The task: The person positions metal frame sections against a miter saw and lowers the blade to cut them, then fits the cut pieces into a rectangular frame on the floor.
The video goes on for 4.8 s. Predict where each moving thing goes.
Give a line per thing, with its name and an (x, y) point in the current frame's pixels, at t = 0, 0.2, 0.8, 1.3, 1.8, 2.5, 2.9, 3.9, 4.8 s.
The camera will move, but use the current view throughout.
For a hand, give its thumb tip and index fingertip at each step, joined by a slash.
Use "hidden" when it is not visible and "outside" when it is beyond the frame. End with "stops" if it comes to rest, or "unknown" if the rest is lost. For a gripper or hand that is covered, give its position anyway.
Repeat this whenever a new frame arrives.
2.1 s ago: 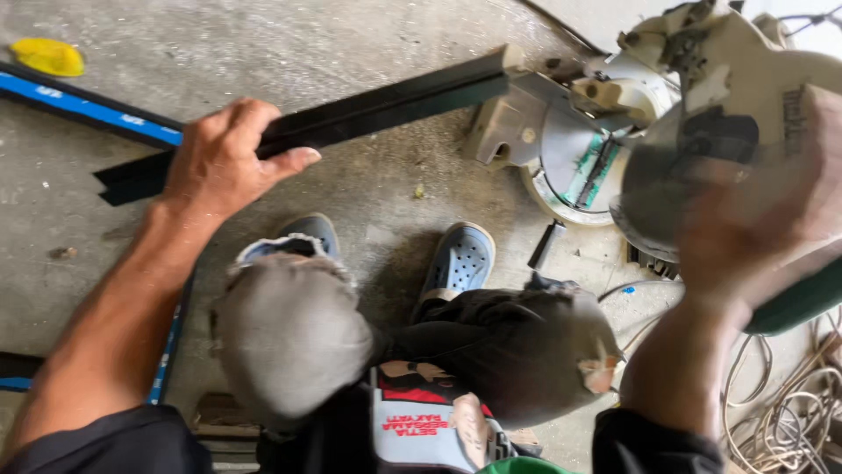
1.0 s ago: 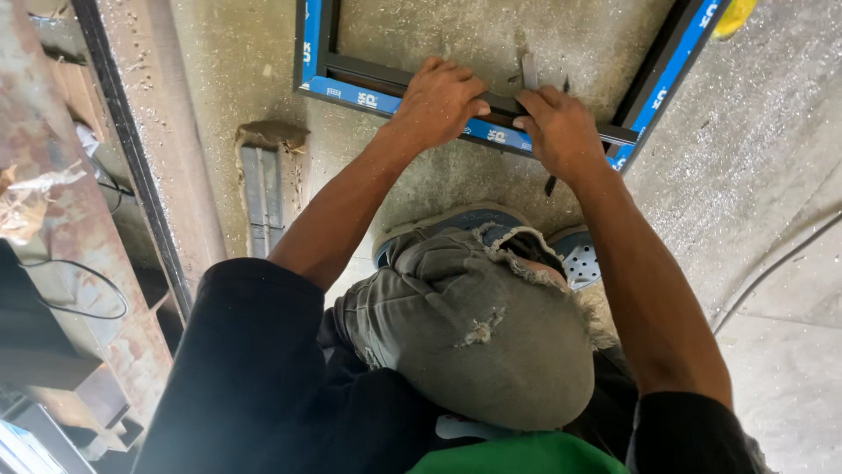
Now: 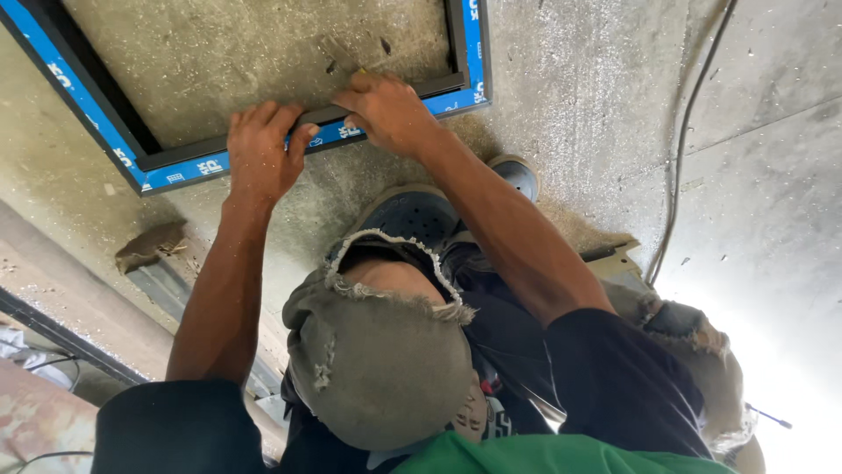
black metal strip: (312, 118) (319, 118) (320, 119) (335, 122) (336, 118) (353, 124) (325, 137) stops
left hand: (317, 132)/(304, 118) (320, 133)/(306, 118) (327, 141)/(305, 120) (321, 156)/(306, 126) (306, 154)/(296, 132) (346, 150)/(327, 139) (319, 156)/(306, 147) (334, 157)/(317, 142) (327, 151)/(309, 138)
right hand: (352, 129)/(335, 107) (356, 129)/(340, 109) (354, 132)/(335, 107) (357, 114)/(361, 119) (371, 108)/(369, 116) (373, 117)/(366, 122) (351, 133)/(345, 132) (349, 149)/(340, 132) (360, 142)/(351, 129)

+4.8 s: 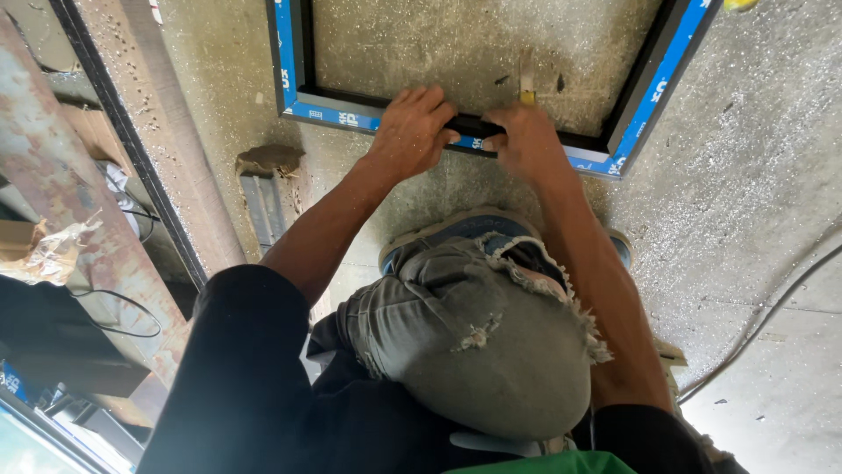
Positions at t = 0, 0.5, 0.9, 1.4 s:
black metal strip: (463, 124) (462, 128) (485, 11) outside
left hand: (459, 143)/(450, 126) (447, 156)/(447, 123) (522, 110)/(464, 9) outside
right hand: (490, 148)/(487, 132) (480, 159)/(489, 131) (525, 120)/(570, 83) (675, 363)/(713, 368)

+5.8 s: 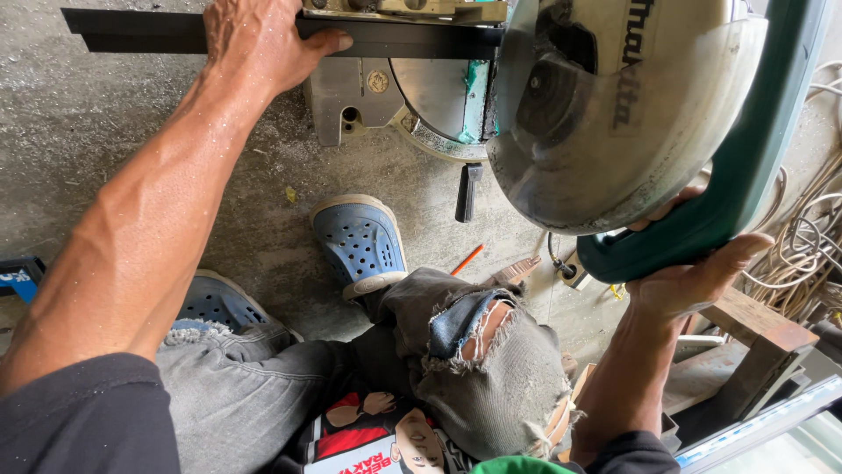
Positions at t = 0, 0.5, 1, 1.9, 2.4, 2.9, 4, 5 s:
black metal strip: (296, 36) (293, 34) (291, 36) (313, 25) (244, 62) outside (95, 427) (107, 411)
miter saw head with green handle: (638, 112) (638, 109) (631, 109) (541, 144) (399, 262) (174, 452) hidden hidden
left hand: (351, 42)/outside (352, 42)/outside (355, 41)/(306, 3) (318, 20)/(314, 32) (284, 72)/(252, 59) outside (94, 432)/(83, 445) (101, 422)/(91, 435)
right hand: (763, 248)/(671, 206) (759, 249)/(669, 203) (753, 253)/(664, 204) (711, 292)/(639, 241) unknown

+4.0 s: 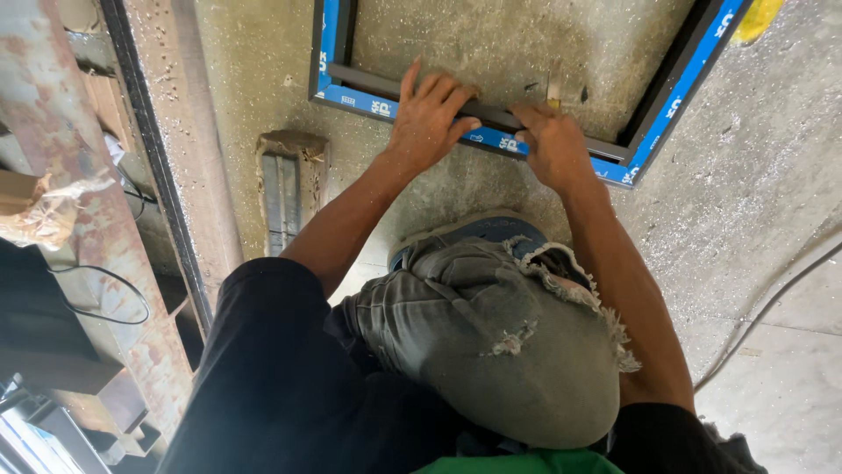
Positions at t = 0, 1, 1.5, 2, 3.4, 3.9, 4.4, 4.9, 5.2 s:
black metal strip: (482, 112) (485, 122) (487, 123) (486, 124) (521, 184) (518, 179) (506, 182) (532, 186) (554, 190)
rectangular black frame with blue tape: (474, 133) (474, 133) (474, 133) (474, 133) (519, 200) (514, 195) (494, 197) (515, 201) (532, 203)
left hand: (487, 125)/(474, 96) (492, 133)/(480, 110) (490, 133)/(477, 120) (490, 137)/(469, 120) (519, 187)/(469, 192) (512, 214)/(496, 166) (470, 162)/(428, 179) (468, 165)/(436, 172) (508, 186)/(492, 170)
right hand: (525, 142)/(513, 112) (522, 141)/(511, 120) (505, 135)/(511, 118) (491, 140)/(504, 125) (531, 187)/(555, 194) (517, 217)/(538, 176) (536, 172)/(556, 199) (597, 169)/(608, 210) (617, 182)/(620, 203)

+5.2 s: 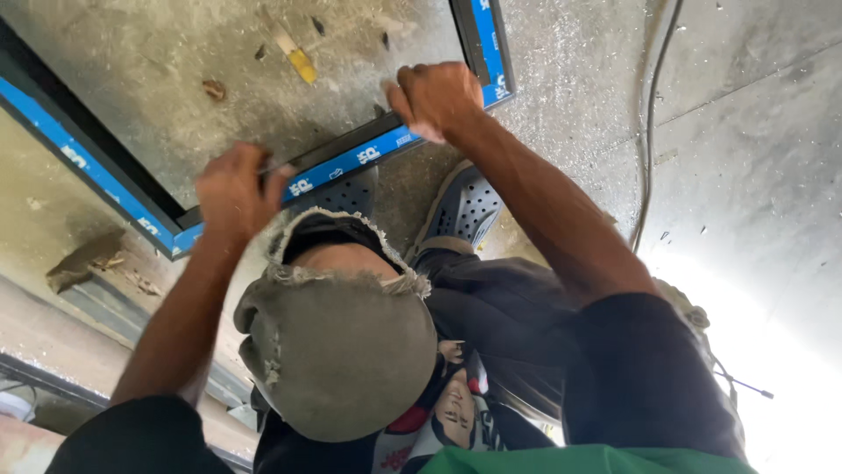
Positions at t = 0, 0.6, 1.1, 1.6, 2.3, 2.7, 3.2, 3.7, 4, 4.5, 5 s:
black metal strip: (338, 144) (339, 142) (345, 140) (342, 141) (339, 150) (308, 157) (279, 165) (258, 141) (263, 157) (290, 194) (310, 169)
rectangular black frame with blue tape: (345, 163) (347, 157) (352, 155) (349, 159) (346, 166) (315, 174) (289, 185) (268, 159) (272, 173) (299, 208) (321, 184)
left hand: (291, 172)/(271, 163) (404, 152)/(379, 119) (405, 154)/(382, 119) (408, 155)/(384, 122) (379, 154)/(379, 133) (217, 225)/(152, 257) (193, 195)/(208, 207) (203, 210)/(225, 221) (195, 206)/(183, 188) (240, 255)/(230, 240) (234, 242)/(225, 218)
right hand: (383, 98)/(414, 112) (407, 157)/(397, 104) (406, 152)/(397, 106) (412, 153)/(399, 109) (409, 126)/(402, 114) (363, 182)/(357, 134) (209, 204)/(192, 194) (218, 216)/(184, 171) (230, 215)/(213, 176) (255, 260)/(249, 228) (448, 136)/(425, 99)

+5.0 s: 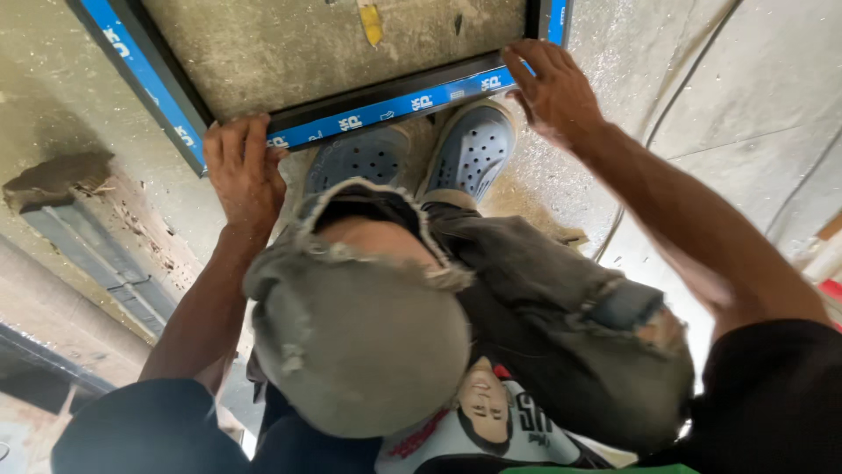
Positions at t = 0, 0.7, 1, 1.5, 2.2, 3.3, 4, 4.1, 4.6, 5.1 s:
black metal strip: (375, 93) (402, 87) (405, 89) (368, 78) (370, 89) (349, 106) (393, 110) (402, 113) (394, 103) (383, 90)
rectangular black frame with blue tape: (382, 113) (406, 106) (407, 107) (372, 101) (375, 112) (360, 124) (402, 127) (411, 131) (406, 128) (399, 119)
left hand: (279, 150)/(269, 122) (436, 117)/(429, 77) (444, 117)/(435, 75) (185, 144)/(130, 118) (224, 145)/(202, 150) (222, 154)/(189, 140) (252, 176)/(240, 165) (258, 176)/(247, 177) (264, 174)/(244, 156) (221, 135)/(226, 139)
right hand: (508, 101)/(504, 57) (486, 98)/(498, 57) (474, 109)/(479, 74) (527, 59)/(567, 17) (533, 14)/outside (392, 111)/(400, 86) (340, 133)/(394, 127) (355, 130)/(399, 129) (417, 129)/(438, 95) (428, 85)/(440, 38)

